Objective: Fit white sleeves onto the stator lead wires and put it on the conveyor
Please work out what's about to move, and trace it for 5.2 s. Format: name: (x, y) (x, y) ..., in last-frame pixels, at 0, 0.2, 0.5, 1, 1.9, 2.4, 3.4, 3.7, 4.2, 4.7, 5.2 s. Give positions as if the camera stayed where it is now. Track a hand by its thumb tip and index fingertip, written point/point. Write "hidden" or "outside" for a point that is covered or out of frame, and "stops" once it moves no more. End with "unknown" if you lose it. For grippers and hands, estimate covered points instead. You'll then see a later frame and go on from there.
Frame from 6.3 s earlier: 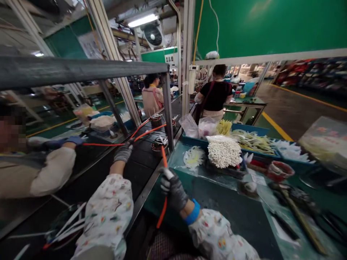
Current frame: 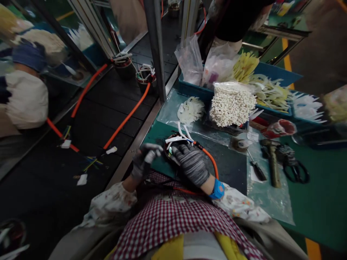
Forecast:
motor stator with orange cable and white-sleeved leads: (177, 148) (175, 146) (178, 157) (179, 159) (188, 158) (191, 158) (185, 147) stops
thin white tie: hidden hidden hidden hidden hidden hidden hidden hidden (232, 126) (208, 157) (199, 163)
left hand: (155, 150)/(162, 147) (178, 148)/(179, 132) (174, 172)/(182, 145) (175, 171)/(178, 147) (186, 177)/(188, 154) (189, 169)/(189, 149) unknown
right hand: (170, 156)/(169, 149) (170, 158)/(167, 152) (174, 173)/(168, 167) (180, 178)/(171, 175) unknown

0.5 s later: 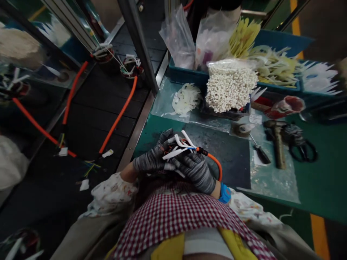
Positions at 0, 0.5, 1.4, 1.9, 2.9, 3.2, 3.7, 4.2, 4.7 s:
motor stator with orange cable and white-sleeved leads: (176, 150) (177, 152) (185, 151) (189, 149) (182, 139) stops
thin white tie: hidden hidden hidden hidden hidden hidden (231, 111) (205, 148) (197, 155)
left hand: (174, 166)/(179, 138) (174, 165)/(173, 140) (186, 170)/(185, 146) (189, 161)/(186, 141) unknown
right hand: (175, 166)/(168, 161) (181, 170)/(171, 169) unknown

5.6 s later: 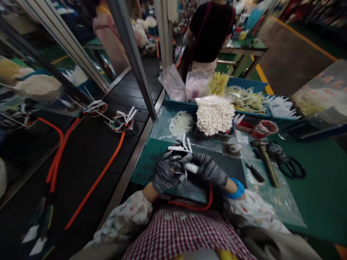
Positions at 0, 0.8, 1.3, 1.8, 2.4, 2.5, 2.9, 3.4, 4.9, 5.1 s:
thin white tie: (180, 170) (179, 167) hidden hidden hidden hidden hidden hidden (194, 138) (194, 139)
left hand: (185, 171)/(184, 166) (185, 173)/(183, 168) (188, 172)/(184, 167) (190, 173)/(186, 166) (176, 167)/(174, 168) (174, 167)/(173, 168) (175, 176)/(174, 169) (177, 168)/(176, 165) (181, 171)/(177, 166) (180, 172)/(177, 167)
right hand: (184, 164)/(181, 163) (186, 168)/(184, 167) (191, 184)/(183, 183) (184, 150)/(181, 152) (181, 154)/(179, 149) (179, 152)/(176, 147) (203, 160)/(199, 153) (201, 131)/(201, 128) (212, 175)/(212, 176) (205, 190)/(199, 203)

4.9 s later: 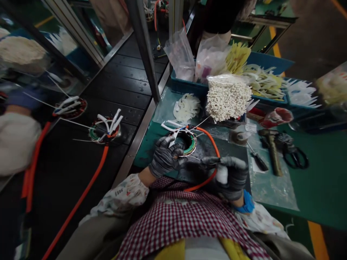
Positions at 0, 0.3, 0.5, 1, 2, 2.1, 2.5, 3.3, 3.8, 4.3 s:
thin white tie: (201, 123) (200, 124) (200, 124) (200, 124) (191, 140) (191, 139) (191, 139) hidden hidden hidden
thin white tie: (192, 162) (192, 163) (190, 165) (187, 147) (186, 159) (186, 158) (186, 158) (185, 157) (184, 157) hidden
right hand: (218, 162)/(218, 162) (211, 175)/(203, 187) (212, 177)/(215, 202) (192, 150)/(192, 143) (225, 132)/(227, 132) unknown

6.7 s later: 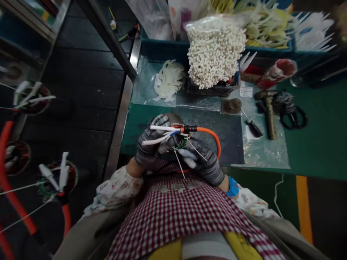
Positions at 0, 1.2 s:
motor stator with orange cable and white-sleeved leads: (173, 134) (196, 127)
thin white tie: (179, 163) (197, 154)
left hand: (168, 141)/(171, 126) (203, 118)/(198, 113)
right hand: (185, 158)/(180, 148) (200, 141)/(200, 138)

